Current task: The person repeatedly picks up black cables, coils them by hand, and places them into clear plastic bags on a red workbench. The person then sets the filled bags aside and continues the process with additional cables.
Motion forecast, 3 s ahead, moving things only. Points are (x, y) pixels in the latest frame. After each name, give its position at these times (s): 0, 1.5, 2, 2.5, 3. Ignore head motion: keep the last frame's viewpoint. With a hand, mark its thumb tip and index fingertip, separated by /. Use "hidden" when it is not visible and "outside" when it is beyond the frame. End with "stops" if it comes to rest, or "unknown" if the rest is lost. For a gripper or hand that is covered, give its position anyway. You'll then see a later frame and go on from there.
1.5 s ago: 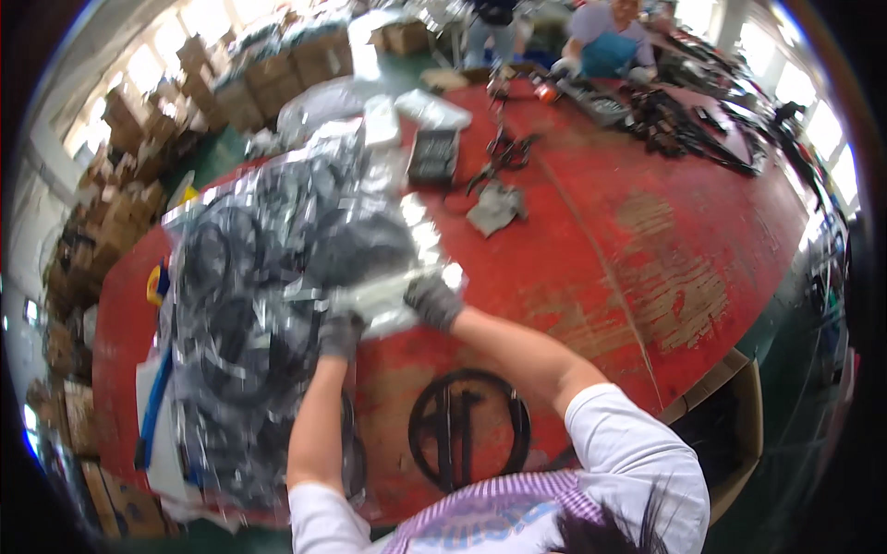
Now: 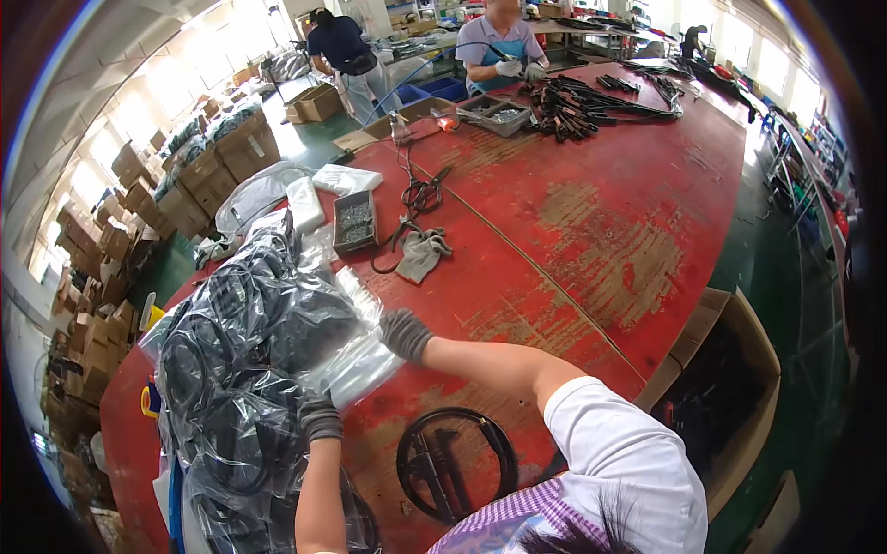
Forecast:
clear plastic bag: (349, 363) (409, 445) (406, 446) (411, 457) (427, 452)
left hand: (331, 387)/(322, 376) (419, 509)/(408, 505) (408, 500)/(397, 498) (414, 501)/(405, 497) (443, 531)/(435, 528)
right hand: (395, 333)/(396, 330) (495, 440)/(495, 432) (465, 442)/(466, 434) (463, 459)/(475, 458) (488, 448)/(493, 451)

